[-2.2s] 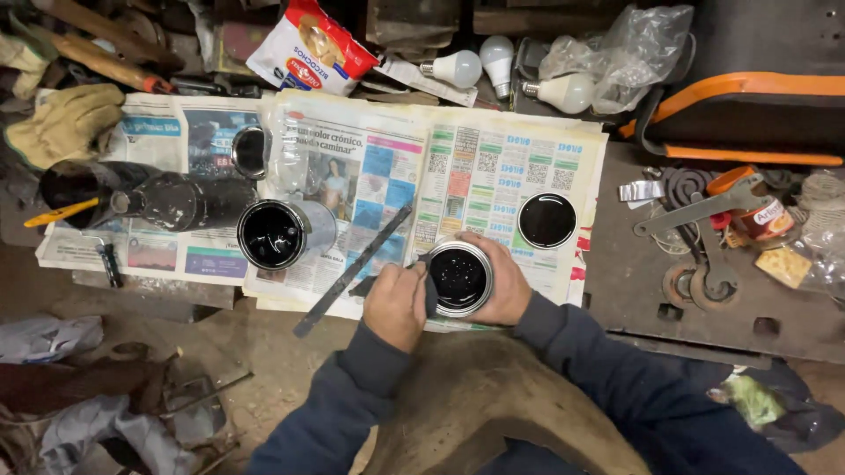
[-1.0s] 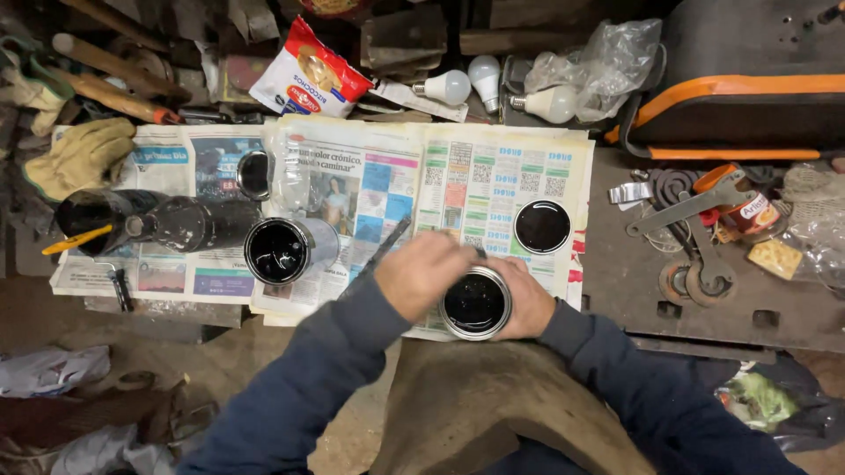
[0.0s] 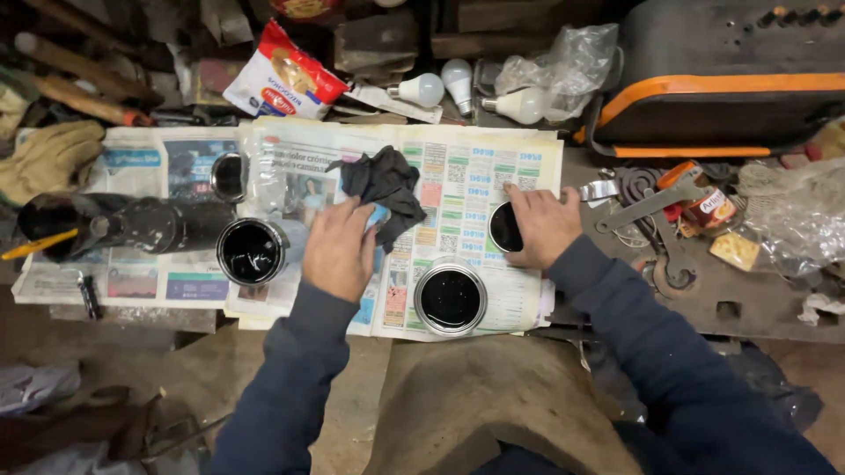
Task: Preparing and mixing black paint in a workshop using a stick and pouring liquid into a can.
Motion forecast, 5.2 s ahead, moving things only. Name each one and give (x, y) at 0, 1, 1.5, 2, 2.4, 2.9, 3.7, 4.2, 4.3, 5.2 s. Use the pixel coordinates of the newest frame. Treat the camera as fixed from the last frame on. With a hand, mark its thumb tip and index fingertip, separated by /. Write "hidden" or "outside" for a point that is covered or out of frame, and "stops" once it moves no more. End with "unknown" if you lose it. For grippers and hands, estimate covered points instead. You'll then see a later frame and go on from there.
paint can with orange-red label: (450, 298) (450, 298) (450, 298) (450, 298) (450, 298) (450, 298) (450, 298) (450, 298) (450, 298) (433, 297)
round metal paint can lid: (510, 227) (472, 315) (456, 295) (445, 293) (445, 293) (445, 293) (445, 293) (445, 293) (445, 293) (434, 299)
left hand: (373, 233)/(369, 207) (480, 362)/(457, 280) (460, 334)/(446, 262) (449, 341)/(408, 263) (348, 371)/(324, 340) (308, 387)/(296, 364) (311, 387)/(301, 362) (313, 396)/(301, 368) (319, 396)/(306, 369) (333, 411)/(316, 387)
right hand: (510, 258)/(509, 185) (495, 369)/(479, 246) (554, 324)/(538, 247) (485, 336)/(485, 270) (368, 315)/(362, 251) (346, 314)/(345, 230) (384, 311)/(381, 225) (408, 406)/(382, 270) (381, 262)/(408, 187) (433, 348)/(388, 262)

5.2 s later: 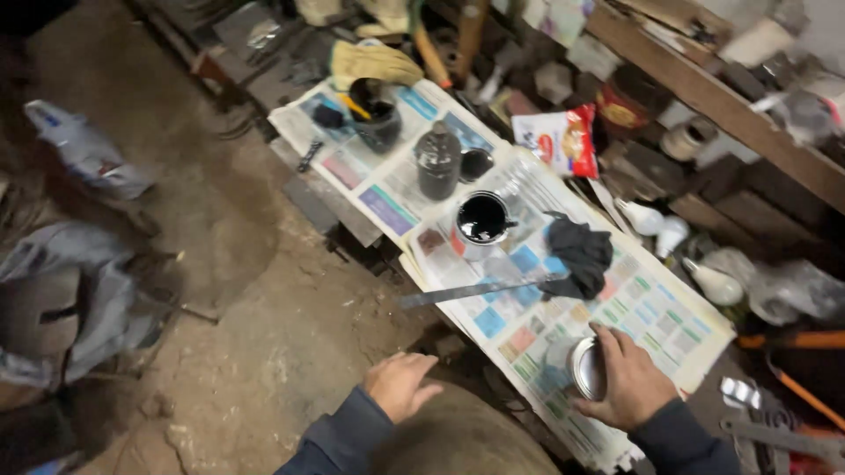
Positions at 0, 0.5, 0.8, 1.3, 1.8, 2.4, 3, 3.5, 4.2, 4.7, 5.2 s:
paint can with orange-red label: (581, 367) (418, 327) (266, 203) (274, 76) (273, 65) stops
round metal paint can lid: (591, 368) (424, 319) (262, 183) (269, 64) (265, 51) (262, 44) stops
dark paint-spattered plastic bottle: (437, 161) (437, 161) (437, 161) (437, 161) (437, 161) (434, 152) (410, 192) (423, 197) (421, 198) (421, 198) (426, 193)
small dark bottle cap: (438, 128) (438, 128) (438, 128) (438, 128) (438, 128) (438, 128) (436, 195) (475, 264) (465, 280) (470, 276) (480, 241)
left hand: (439, 387)/(433, 357) (428, 363)/(386, 287) (277, 221)/(237, 172) (289, 91)/(248, 61) (290, 95)/(248, 50) (443, 179)/(431, 124) (404, 214)/(425, 154) (413, 212)/(434, 177) (419, 212)/(428, 175) (419, 211)/(427, 178) (417, 208)/(444, 171)
right hand: (568, 404)/(594, 313) (409, 364)/(422, 264) (304, 273)/(330, 203) (348, 275)/(366, 247) (370, 264)/(383, 247) (446, 129)/(468, 139) (431, 187)/(453, 172) (470, 261)/(497, 243) (459, 277)/(481, 268) (464, 276)/(483, 264) (470, 247)/(494, 228)

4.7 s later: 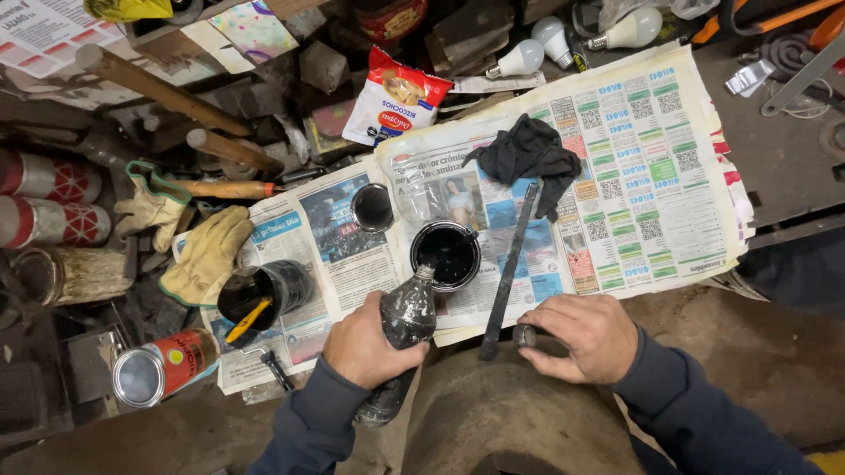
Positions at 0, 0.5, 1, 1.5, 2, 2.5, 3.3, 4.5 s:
dark paint-spattered plastic bottle: (405, 323) (403, 314) (363, 280) (355, 275) stops
small dark bottle cap: (526, 335) (499, 314) (332, 283) (324, 287) stops
open mixing can of black paint: (445, 256) (445, 256) (445, 256) (445, 256) (471, 274) (454, 264) (454, 273) (610, 405)
thin paint-coated stirring stick: (471, 237) (471, 237) hidden hidden hidden (462, 272) (468, 279) (628, 440)
left hand: (424, 344)/(385, 304) (418, 341)/(388, 284) (387, 299)/(341, 254) (366, 317)/(306, 287) (486, 253)/(481, 247) (457, 275)/(454, 265) (463, 286)/(463, 272) (621, 437)/(609, 427)
right hand: (527, 350)/(525, 323) (503, 334)/(498, 300) (361, 299)/(332, 286) (334, 305)/(362, 252) (469, 312)/(483, 245) (455, 294)/(465, 224) (458, 297)/(466, 232) (573, 414)/(659, 368)

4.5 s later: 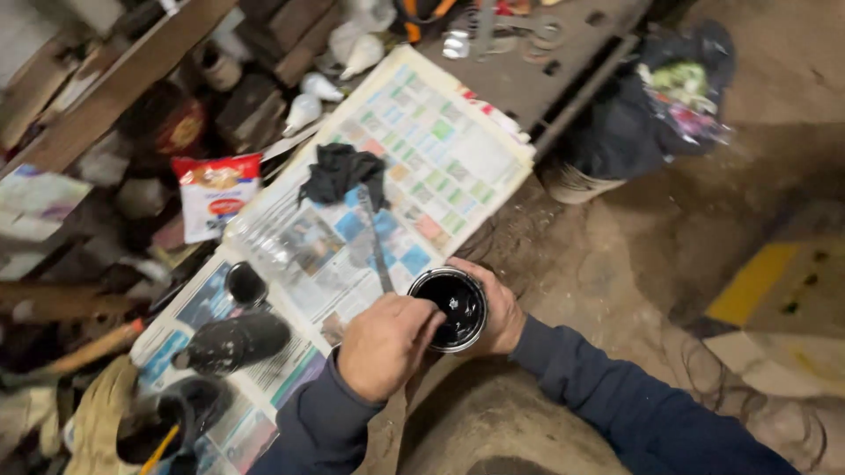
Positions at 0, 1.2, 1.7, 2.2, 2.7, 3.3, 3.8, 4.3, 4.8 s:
open mixing can of black paint: (446, 310) (801, 438) outside outside outside outside outside outside outside
thin paint-coated stirring stick: (446, 321) hidden hidden hidden hidden hidden hidden hidden outside
left hand: (441, 322)/(429, 321) outside outside outside outside outside outside outside outside
right hand: (443, 339)/(462, 262) (742, 457)/(841, 430) outside outside outside outside outside outside outside

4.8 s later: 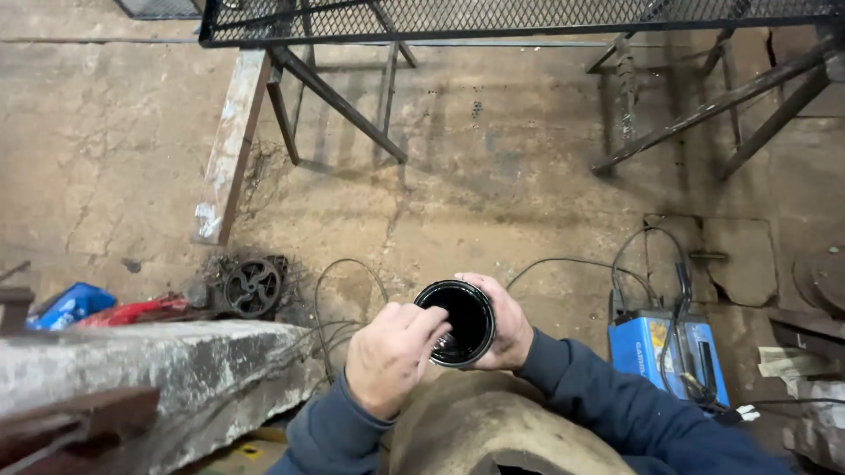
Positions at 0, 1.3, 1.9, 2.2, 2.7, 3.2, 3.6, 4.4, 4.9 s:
open mixing can of black paint: (453, 323) (382, 168) (383, 181) (382, 185) (377, 183) stops
thin paint-coated stirring stick: (442, 332) hidden hidden hidden hidden hidden (359, 173) stops
left hand: (444, 332)/(441, 316) (387, 143)/(380, 132) (388, 171)/(382, 169) (375, 168)/(365, 175) (385, 166)/(379, 161) (351, 161)/(343, 169) (358, 171)/(350, 176) (374, 166)/(370, 158) (350, 164)/(341, 170)
right hand: (449, 356)/(465, 280) (399, 201)/(373, 127) (397, 215)/(370, 145) (393, 221)/(367, 148) (391, 221)/(365, 149) (385, 218)/(364, 143) stops

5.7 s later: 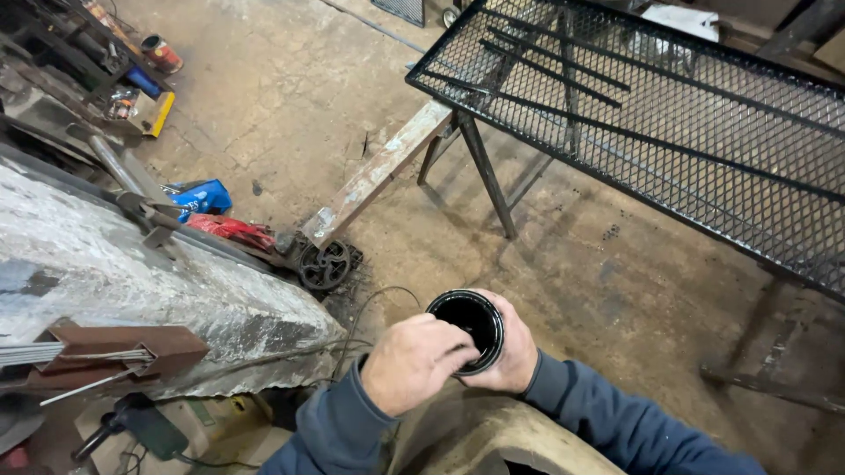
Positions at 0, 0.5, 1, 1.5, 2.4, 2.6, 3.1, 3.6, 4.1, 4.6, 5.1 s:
left hand: (469, 358)/(468, 346) (462, 332)/(456, 325) (470, 354)/(467, 342) (461, 322)/(457, 313) (483, 356)/(483, 344) (466, 331)/(452, 333) (482, 351)/(488, 342) (462, 327)/(449, 330) (485, 358)/(486, 348) (460, 322)/(449, 322) (482, 359)/(481, 349)

